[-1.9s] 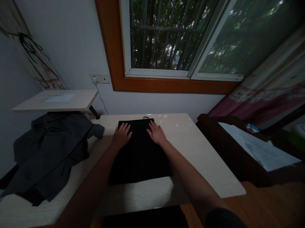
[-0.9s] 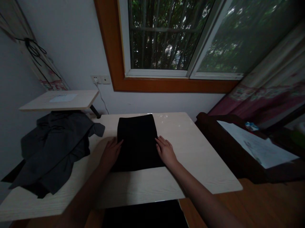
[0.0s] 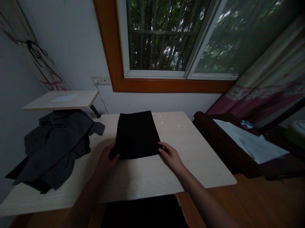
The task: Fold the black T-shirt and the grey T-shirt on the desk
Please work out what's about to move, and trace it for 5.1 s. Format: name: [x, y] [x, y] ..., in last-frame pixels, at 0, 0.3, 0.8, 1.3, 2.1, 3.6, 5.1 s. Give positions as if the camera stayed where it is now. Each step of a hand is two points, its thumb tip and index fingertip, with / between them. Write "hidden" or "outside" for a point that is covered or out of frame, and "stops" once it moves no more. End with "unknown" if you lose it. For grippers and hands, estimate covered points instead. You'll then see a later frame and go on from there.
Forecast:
black T-shirt: [137, 134] [136, 134] [138, 138] [137, 138] [138, 139] [138, 139] [138, 151]
left hand: [118, 154]/[115, 143] [115, 153]/[112, 143] [115, 160]/[112, 148] [130, 149]/[133, 142] [126, 143]/[126, 135] [118, 147]/[115, 136] [120, 147]/[115, 136]
right hand: [160, 149]/[158, 143] [162, 149]/[160, 144] [165, 156]/[163, 151] [153, 143]/[149, 137] [149, 144]/[151, 135] [160, 144]/[159, 137] [160, 145]/[159, 138]

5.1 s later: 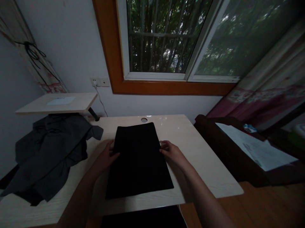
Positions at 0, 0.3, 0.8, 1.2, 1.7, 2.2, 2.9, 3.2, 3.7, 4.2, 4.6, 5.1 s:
black T-shirt: [138, 157] [138, 156] [138, 156] [136, 148] [134, 139] [135, 156] [135, 157] [135, 156] [135, 156] [135, 155] stops
left hand: [119, 152]/[113, 140] [119, 147]/[112, 137] [123, 150]/[116, 135] [119, 137]/[111, 123] [116, 149]/[111, 131] [114, 167]/[110, 149] [116, 153]/[111, 142] [120, 146]/[115, 135] [118, 145]/[116, 140] [119, 142]/[117, 138] [116, 140]/[117, 136] [134, 148]/[134, 140]
right hand: [161, 150]/[160, 143] [157, 148]/[159, 140] [158, 149]/[159, 136] [159, 138]/[158, 133] [163, 148]/[161, 147] [156, 148]/[158, 137] [155, 148]/[155, 141] [152, 139]/[151, 137] [152, 139]/[154, 139] [152, 137]/[152, 135] [153, 136]/[151, 131] [138, 147]/[137, 138]

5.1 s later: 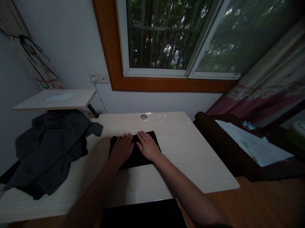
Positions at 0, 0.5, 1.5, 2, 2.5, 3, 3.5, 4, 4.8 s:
left hand: [133, 144]/[134, 136] [126, 142]/[126, 135] [109, 142]/[111, 137] [112, 143]/[108, 136] [113, 145]/[110, 137] [112, 144]/[111, 138] [111, 145]/[109, 140] [111, 144]/[112, 142] [109, 144]/[112, 141]
right hand: [137, 143]/[136, 135] [142, 140]/[142, 132] [160, 137]/[158, 132] [158, 140]/[157, 136] [157, 141]/[155, 137] [157, 141]/[153, 138] stops

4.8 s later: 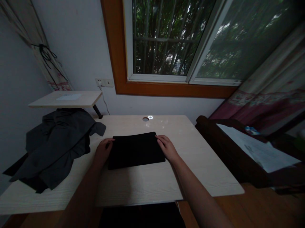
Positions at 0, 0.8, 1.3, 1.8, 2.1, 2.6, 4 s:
left hand: [112, 142]/[114, 141] [110, 141]/[111, 136] [133, 146]/[135, 138] [127, 144]/[127, 137] [121, 145]/[121, 138] [119, 165]/[121, 149] [117, 139]/[115, 135]
right hand: [159, 141]/[154, 136] [161, 140]/[157, 136] [139, 144]/[136, 136] [143, 144]/[142, 134] [152, 143]/[151, 133] [159, 159]/[155, 147] [163, 131]/[161, 135]

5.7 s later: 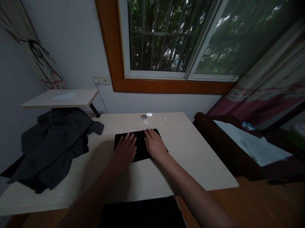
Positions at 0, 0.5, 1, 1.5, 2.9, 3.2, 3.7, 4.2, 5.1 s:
black T-shirt: [139, 146] [139, 146] [138, 147] [138, 147] [151, 144] [151, 144] [162, 141] [187, 140] [196, 138]
left hand: [135, 147]/[137, 139] [129, 148]/[130, 138] [115, 140]/[116, 135] [117, 135]/[119, 130] [120, 147]/[122, 145] [116, 146]/[118, 144] [118, 147]/[120, 145] [119, 148]/[122, 147] [121, 148]/[123, 147]
right hand: [146, 138]/[145, 131] [151, 143]/[154, 134] [172, 142]/[170, 139] [164, 151]/[162, 145] [136, 146]/[135, 138] [133, 148]/[132, 140] [146, 142]/[144, 135] [170, 138]/[167, 132] [177, 140]/[176, 134]

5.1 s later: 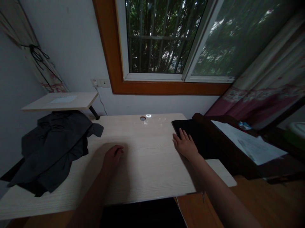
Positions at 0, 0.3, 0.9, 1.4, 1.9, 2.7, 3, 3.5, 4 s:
grey T-shirt with lettering: [57, 148] [57, 148] [57, 148] [57, 148] [57, 148] [55, 147] [69, 152] [113, 163] [132, 163]
left hand: [120, 150]/[123, 149] [121, 150]/[123, 149] [121, 150]/[123, 149] [121, 150]/[124, 149] [120, 149]/[123, 148] [82, 139]/[81, 136] [117, 145]/[117, 142] [156, 164]/[162, 161] [122, 145]/[126, 142]
right hand: [176, 141]/[174, 134] [174, 146]/[174, 140] [178, 132]/[182, 126] [176, 134]/[180, 127] [162, 144]/[163, 137] [163, 143]/[161, 138] [163, 144]/[161, 138] [149, 152]/[145, 141] [179, 141]/[176, 131]

